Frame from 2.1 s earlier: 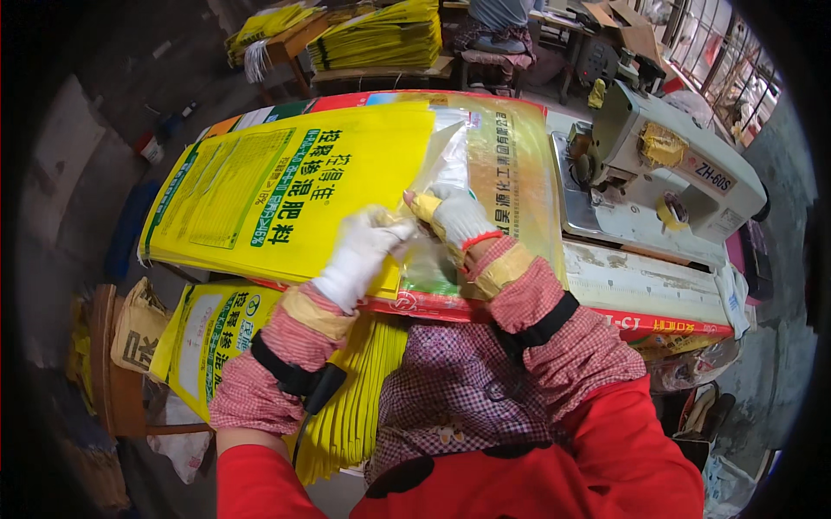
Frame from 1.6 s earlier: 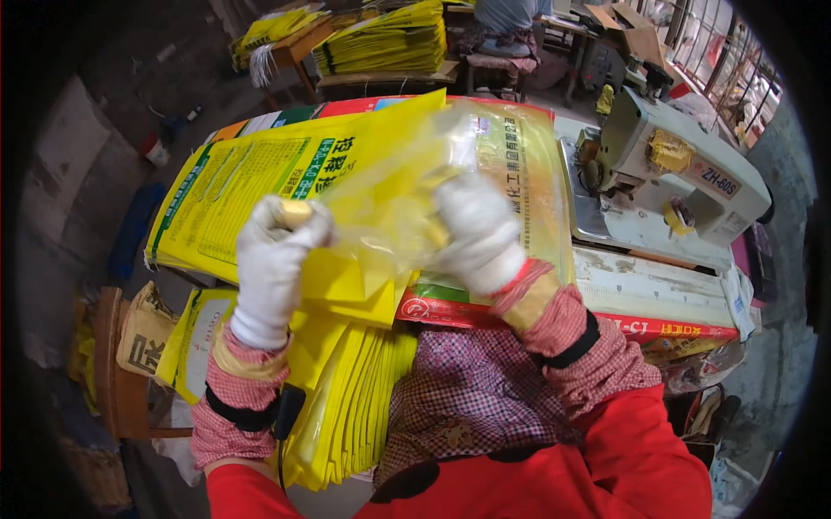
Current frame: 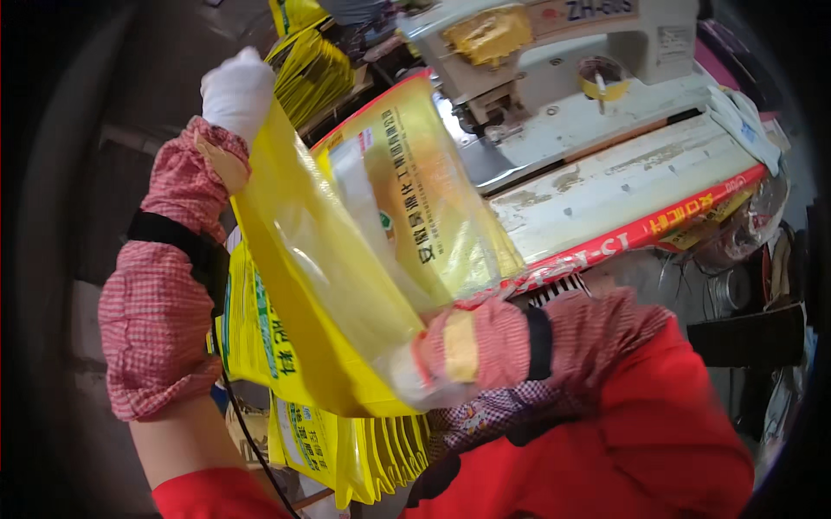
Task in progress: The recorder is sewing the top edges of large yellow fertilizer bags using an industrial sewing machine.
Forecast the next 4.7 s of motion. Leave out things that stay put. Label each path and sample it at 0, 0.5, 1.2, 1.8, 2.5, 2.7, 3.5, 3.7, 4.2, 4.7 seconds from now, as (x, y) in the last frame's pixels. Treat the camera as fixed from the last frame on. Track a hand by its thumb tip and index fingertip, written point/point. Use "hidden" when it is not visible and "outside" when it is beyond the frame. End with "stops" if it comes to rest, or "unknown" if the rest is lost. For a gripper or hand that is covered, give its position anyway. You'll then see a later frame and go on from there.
yellow fertilizer bag with clear liner: (296, 292) (367, 291) (406, 313) (452, 294) (392, 196) (426, 223) (433, 175) (437, 156) (409, 171) (431, 155)
left hand: (252, 82)/(251, 76) (338, 78)/(323, 84) (377, 92)/(375, 88) (446, 138)/(450, 136) (384, 69)/(386, 60) (507, 140)/(507, 108) (546, 370)/(530, 356) (438, 310)/(413, 267) (508, 362)/(497, 342) (519, 320)/(513, 307)
right hand: (373, 356)/(366, 343) (475, 234)/(481, 201) (437, 252)/(431, 238) (573, 295)/(561, 273) (461, 167)/(466, 159) (480, 163)/(485, 164) (476, 240)/(480, 228) (478, 211)/(487, 196) (481, 242)/(461, 241) (482, 170)/(467, 170)

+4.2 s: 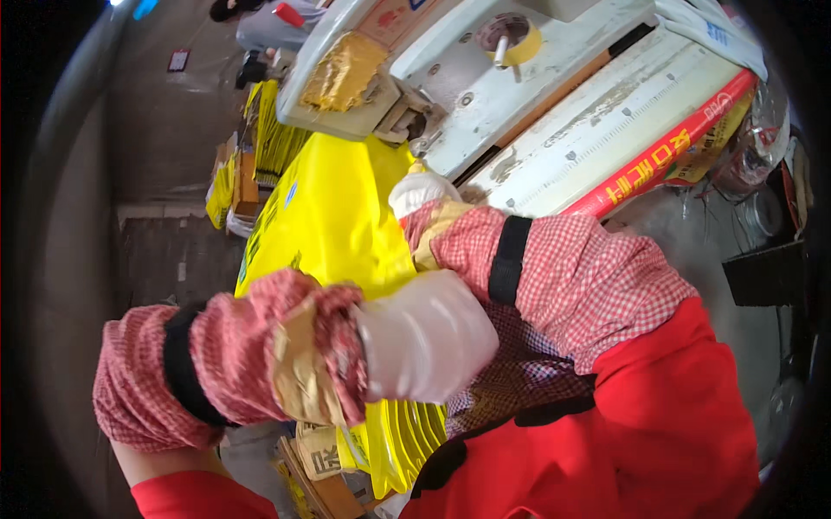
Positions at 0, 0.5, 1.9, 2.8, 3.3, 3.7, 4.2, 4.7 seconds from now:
yellow fertilizer bag with clear liner: (331, 227) (341, 209) (255, 227) (343, 355) (293, 417) (315, 458) (347, 447) (309, 421)
left hand: (433, 380)/(421, 363) (445, 339)/(438, 327) (188, 311)/(174, 292) (315, 421)/(317, 414) (354, 439)/(364, 426) (401, 474)/(404, 472) (432, 462)/(416, 465) (360, 352)/(360, 348)
right hand: (435, 254)/(416, 259) (413, 189)/(397, 195) (389, 233)/(389, 227) (288, 346)/(283, 335) (373, 290)/(367, 270) (374, 348)/(359, 342) (420, 343)/(412, 341) (423, 377)/(435, 371)

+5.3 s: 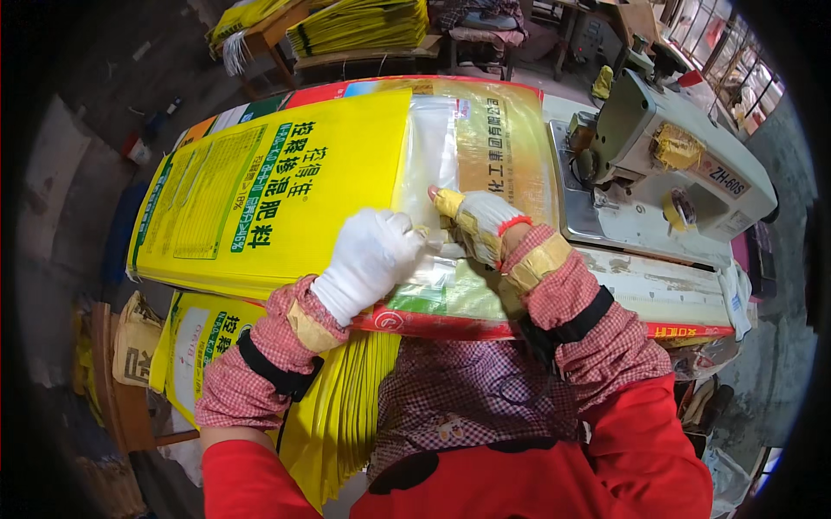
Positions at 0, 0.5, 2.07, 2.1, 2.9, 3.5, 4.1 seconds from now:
yellow fertilizer bag with clear liner: (273, 195) (269, 195) (255, 205) (254, 200) (263, 261) (309, 231) (348, 238)
left hand: (411, 245)/(408, 246) (381, 197)/(374, 198) (414, 211)/(423, 187) (417, 208)/(433, 183) (355, 116)/(362, 104) (474, 4)/outside (520, 51)/(504, 45)
right hand: (434, 202)/(437, 218) (408, 196)/(415, 197) (320, 297)/(319, 281) (318, 297)/(317, 279) (332, 234)/(344, 237) (400, 385)/(387, 361) (533, 288)/(537, 250)

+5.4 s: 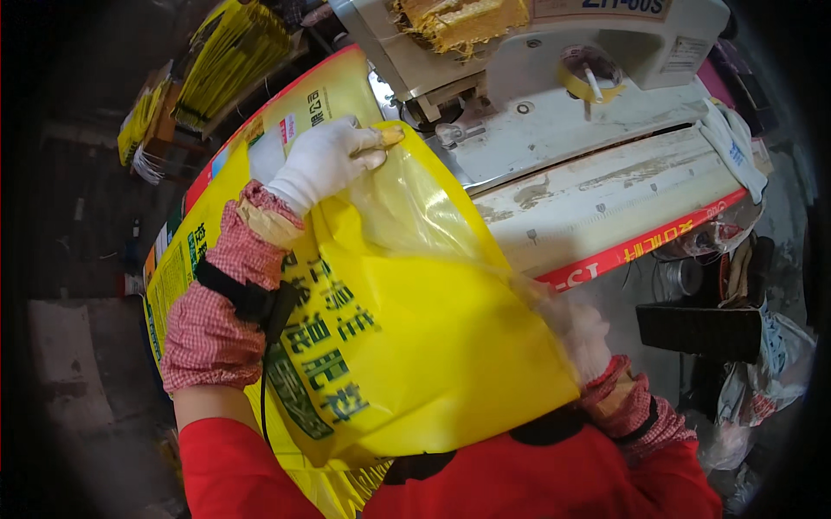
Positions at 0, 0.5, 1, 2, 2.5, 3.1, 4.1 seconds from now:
yellow fertilizer bag with clear liner: (383, 337) (324, 212) (339, 123) (348, 160) (347, 202) (324, 248) (215, 174)
left hand: (378, 153)/(385, 143) (316, 44)/(327, 32) (481, 286)/(472, 257) (385, 423)/(358, 378) (467, 434)/(441, 408) (331, 265)/(343, 227) (239, 342)/(231, 338)
right hand: (531, 315)/(510, 284) (462, 235)/(453, 221) (411, 168)/(408, 168) (382, 260)/(388, 257) (430, 170)/(419, 197) (412, 215)/(411, 206) (383, 202)/(370, 152)

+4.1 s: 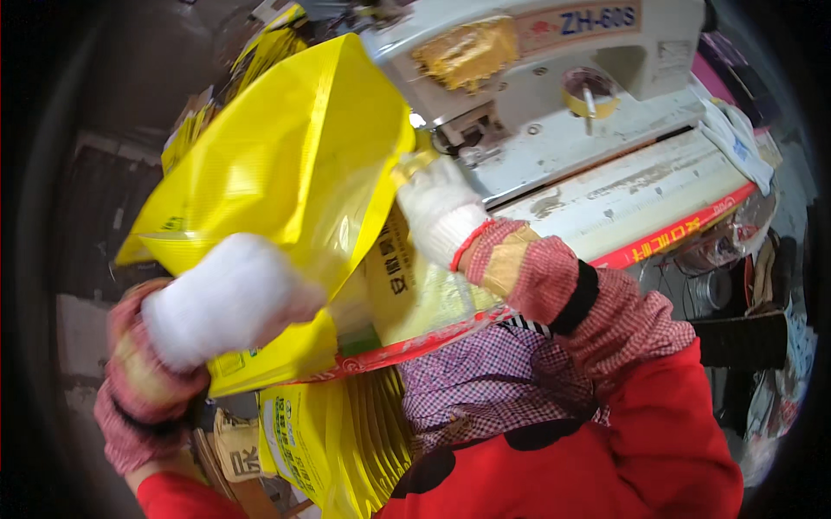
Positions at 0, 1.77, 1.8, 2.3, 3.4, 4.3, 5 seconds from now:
yellow fertilizer bag with clear liner: (279, 182) (329, 315) (328, 311) (276, 391) (292, 475) (303, 450) (303, 450)
yellow fertilizer bag with clear liner: (279, 357) (279, 357) (279, 357) (279, 357) (279, 357) (279, 357) (217, 332)
left hand: (290, 314)/(283, 310) (237, 381)/(232, 369) (235, 381)/(228, 369) (311, 454)/(327, 435) (383, 500)/(389, 493) (334, 405)/(330, 403) (342, 322)/(341, 319)
right hand: (418, 214)/(407, 172) (431, 258)/(417, 220) (429, 261)/(409, 214) (386, 297)/(382, 281) (359, 368)/(347, 358) (393, 405)/(391, 391) (339, 268)/(355, 277)

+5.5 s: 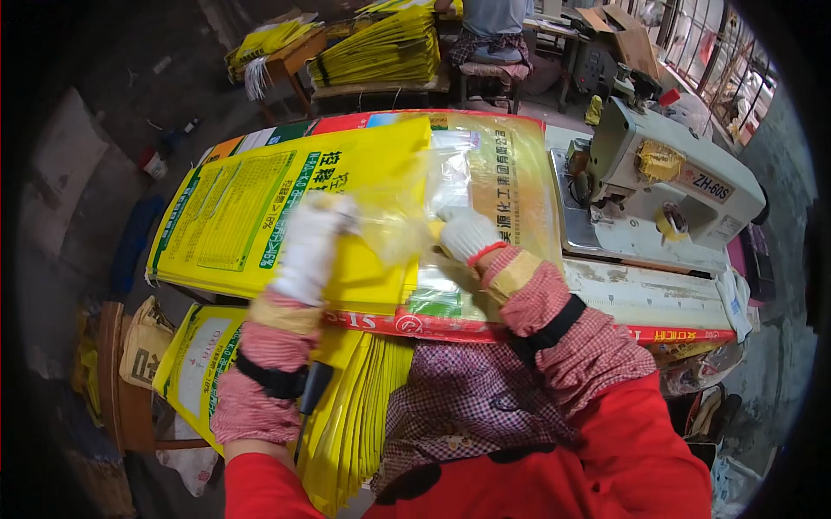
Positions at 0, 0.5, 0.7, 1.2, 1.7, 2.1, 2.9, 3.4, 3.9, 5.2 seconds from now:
yellow fertilizer bag with clear liner: (286, 214) (288, 233) (298, 235) (306, 278) (301, 219) (407, 240) (386, 244) (487, 323) (479, 324) (507, 183)
left hand: (353, 193)/(357, 205) (358, 332)/(353, 327) (385, 422)/(372, 414) (432, 198)/(442, 192) (374, 74)/(380, 65) (508, 50)/(498, 46) (503, 66)/(489, 58) (541, 179)/(546, 178) (534, 194)/(538, 194) (542, 322)/(536, 262)
right hand: (426, 229)/(436, 220) (393, 200)/(390, 193) (390, 172)/(388, 172) (338, 256)/(336, 245) (345, 308)/(346, 306) (475, 363)/(461, 340) (509, 278)/(505, 271) (589, 349)/(591, 329) (597, 356)/(582, 344) (564, 235)/(558, 237)

